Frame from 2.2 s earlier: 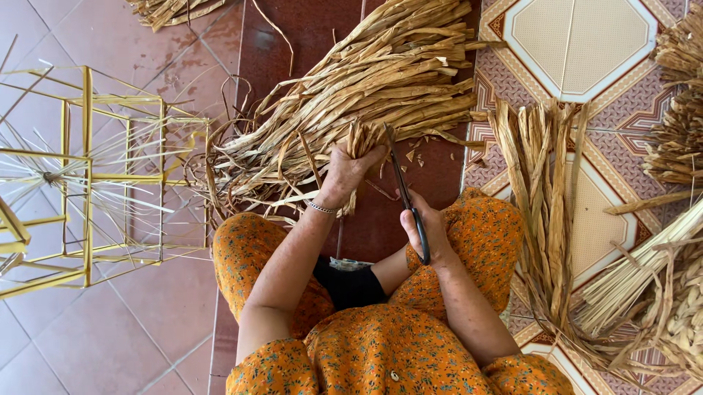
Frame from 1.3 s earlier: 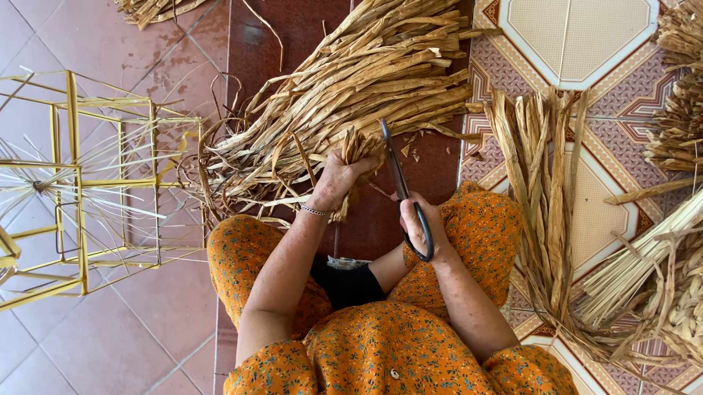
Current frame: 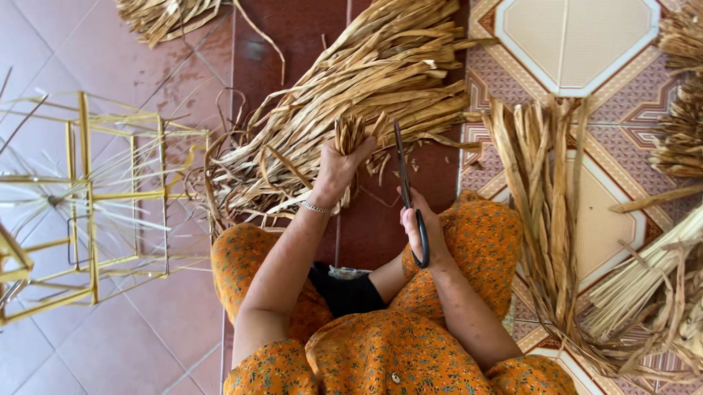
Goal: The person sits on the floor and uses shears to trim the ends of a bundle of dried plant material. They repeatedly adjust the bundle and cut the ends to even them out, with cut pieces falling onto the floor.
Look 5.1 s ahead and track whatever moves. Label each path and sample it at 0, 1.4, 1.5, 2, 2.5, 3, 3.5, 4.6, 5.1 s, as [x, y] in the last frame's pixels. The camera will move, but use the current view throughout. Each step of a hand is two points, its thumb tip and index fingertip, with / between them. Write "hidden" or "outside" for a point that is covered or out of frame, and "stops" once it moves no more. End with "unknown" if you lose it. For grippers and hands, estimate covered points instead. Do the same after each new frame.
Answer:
black-handled metal shears: [409, 200] [396, 206] [396, 206] [439, 190] [435, 192] [417, 192] [396, 203] [392, 171] [398, 132]
small bundle of dried plant stalks: [347, 148] [344, 167] [345, 170] [344, 166] [396, 87] [356, 122] [329, 179] [286, 188] [61, 248]
left hand: [372, 143]/[373, 138] [368, 161]/[369, 161] [370, 164]/[371, 164] [369, 164]/[369, 156] [402, 90]/[395, 75] [378, 120]/[378, 124] [354, 168]/[354, 168] [301, 175]/[306, 174] [75, 214]/[76, 209]
right hand: [408, 208]/[403, 188] [405, 221]/[384, 202] [405, 220]/[385, 202] [451, 193]/[415, 193] [451, 197]/[418, 190] [427, 199]/[407, 185] [399, 220]/[384, 202] [374, 188]/[383, 184] [387, 163]/[398, 137]

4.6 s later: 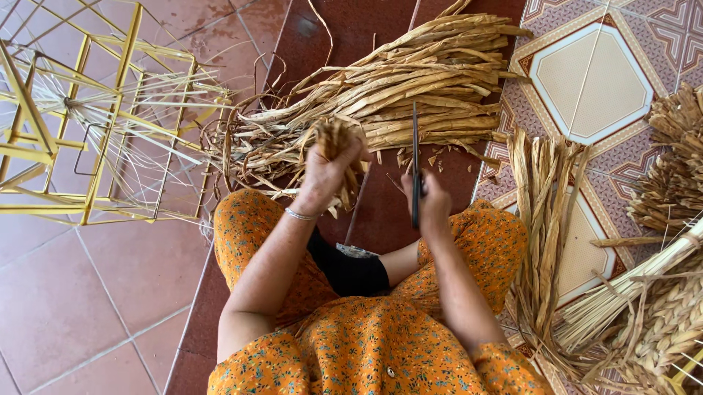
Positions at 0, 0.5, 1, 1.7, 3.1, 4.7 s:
black-handled metal shears: [416, 173] [426, 141] stops
small bundle of dried plant stalks: [337, 154] [168, 127] [177, 128] [216, 109] [342, 132] [172, 131]
single dried plant strip: hidden hidden hidden [372, 169] [461, 189] hidden
left hand: [357, 144]/[361, 145] [198, 97]/[193, 94] [166, 72]/[188, 88] [163, 54]/[178, 72] [346, 88]/[342, 92] outside
right hand: [406, 180]/[411, 181] [417, 163]/[434, 142] [301, 172]/[303, 159] [409, 183]/[407, 186] [481, 195]/[488, 188] [371, 162]/[366, 149]

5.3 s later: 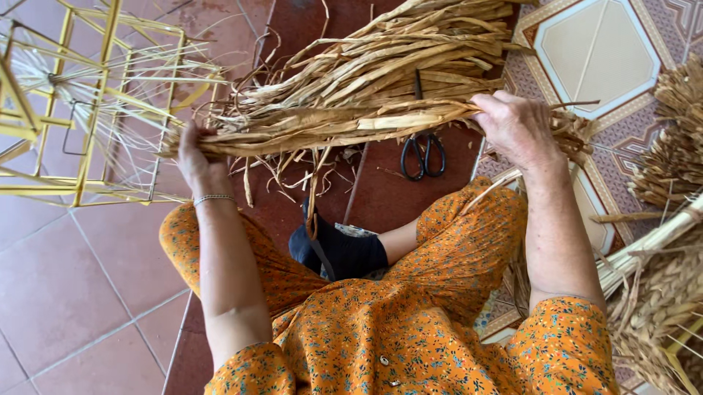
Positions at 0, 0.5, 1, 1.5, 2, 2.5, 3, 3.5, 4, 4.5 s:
black-handled metal shears: [421, 134] [421, 134] [421, 134] [423, 138] [453, 137] [413, 171] [416, 164] [413, 164] [400, 162] [408, 173]
small bundle of dried plant stalks: [357, 124] [382, 147] [349, 132] [329, 119] [329, 123] [342, 127] [340, 137] [336, 146] [331, 149] [326, 152]
left hand: [189, 126]/[193, 133] [354, 148]/[336, 104] [351, 135]/[355, 135] [333, 116]/[332, 102] [338, 121]/[333, 106] [352, 130]/[347, 113] [349, 134]/[352, 120] [347, 134]/[354, 135] [341, 133]/[347, 132] [342, 140]/[344, 117]
right hand: [478, 113]/[472, 103] [418, 132]/[417, 138] [477, 94]/[496, 65] [424, 169]/[436, 151] [441, 147]/[443, 139] [425, 189]/[407, 159] [420, 179]/[409, 149] [415, 179]/[407, 149] [400, 175]/[391, 157] [425, 185]/[396, 168]

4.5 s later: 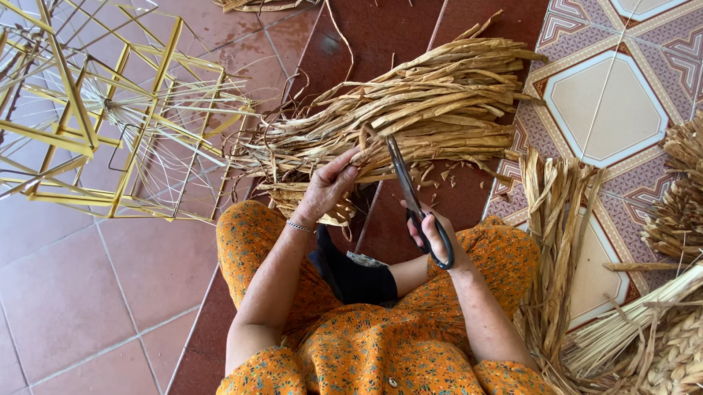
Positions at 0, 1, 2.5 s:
black-handled metal shears: [415, 206] [433, 190] [441, 203]
left hand: [354, 171]/[358, 151] [372, 188]/[379, 171] [352, 182]/[351, 174]
right hand: [430, 219]/[403, 201] [428, 203]/[422, 184] [432, 222]/[425, 202]

